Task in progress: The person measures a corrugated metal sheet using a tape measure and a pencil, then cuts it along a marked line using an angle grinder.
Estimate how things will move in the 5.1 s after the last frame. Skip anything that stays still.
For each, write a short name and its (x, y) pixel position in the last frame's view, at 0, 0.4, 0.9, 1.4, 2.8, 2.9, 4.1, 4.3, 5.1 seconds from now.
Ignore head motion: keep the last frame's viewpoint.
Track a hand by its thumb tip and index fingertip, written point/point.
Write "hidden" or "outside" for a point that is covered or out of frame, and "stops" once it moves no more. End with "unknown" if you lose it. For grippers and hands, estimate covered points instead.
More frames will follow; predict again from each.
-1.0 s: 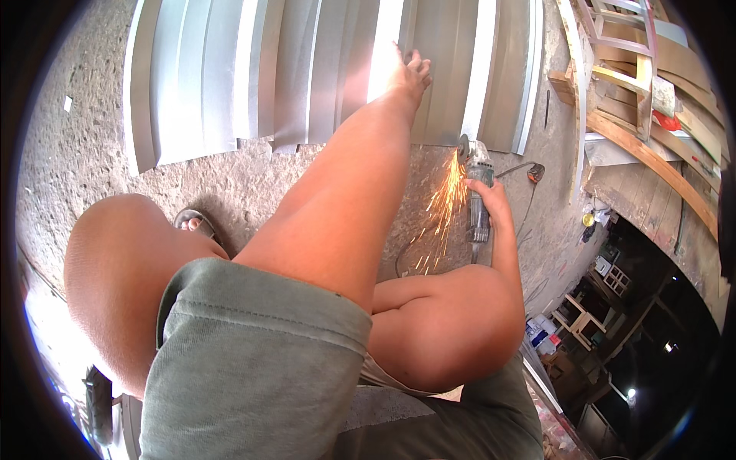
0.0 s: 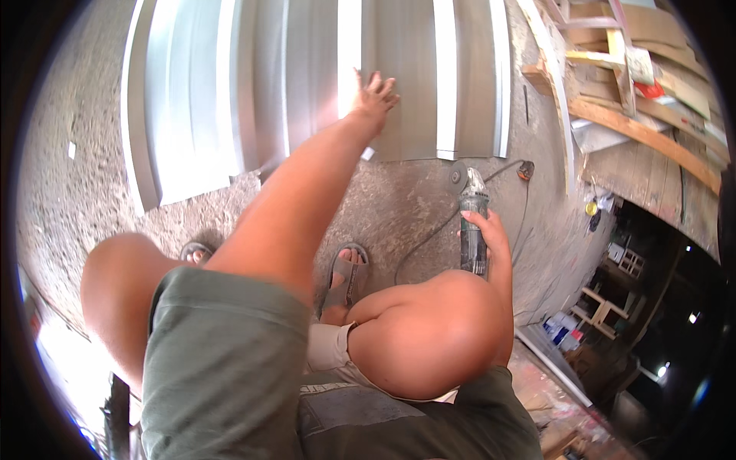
angle grinder: (473, 215) (482, 234) (474, 212) (468, 205) (464, 202) (464, 202) (485, 252) (491, 258) (466, 251)
corrugated metal sheet: (313, 78) (344, 60) stops
left hand: (375, 138)/(399, 97) (327, 128)/(362, 86) (412, 120)/(427, 102) (416, 121)/(427, 104) unknown
right hand: (467, 214)/(468, 211) (468, 224)/(464, 221) (450, 205)/(445, 200) (449, 199)/(448, 193) (449, 196)/(447, 192) (450, 196)/(448, 192) (469, 243)/(453, 232) (463, 249)/(451, 242) (453, 242)/(449, 246)

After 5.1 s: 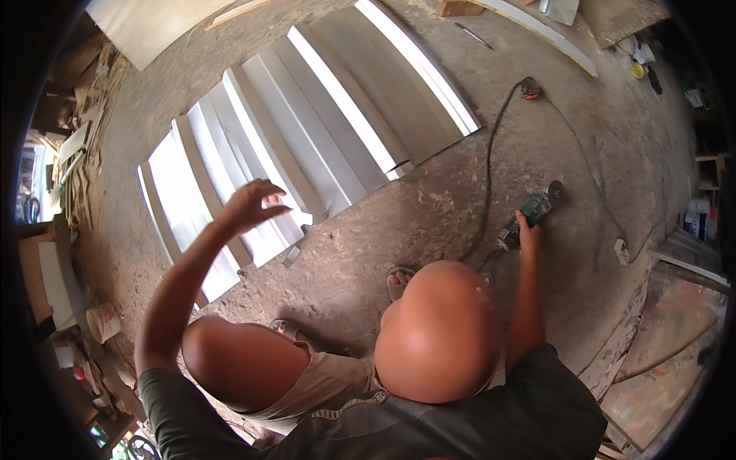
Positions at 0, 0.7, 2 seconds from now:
small metal offcut: (311, 219) (324, 221) (340, 235)
left hand: (293, 208)/(288, 192) (328, 228)/(327, 225) (322, 192)/(321, 168)
right hand: (522, 212)/(525, 217) (508, 220)/(527, 216) (347, 222)/(347, 220)

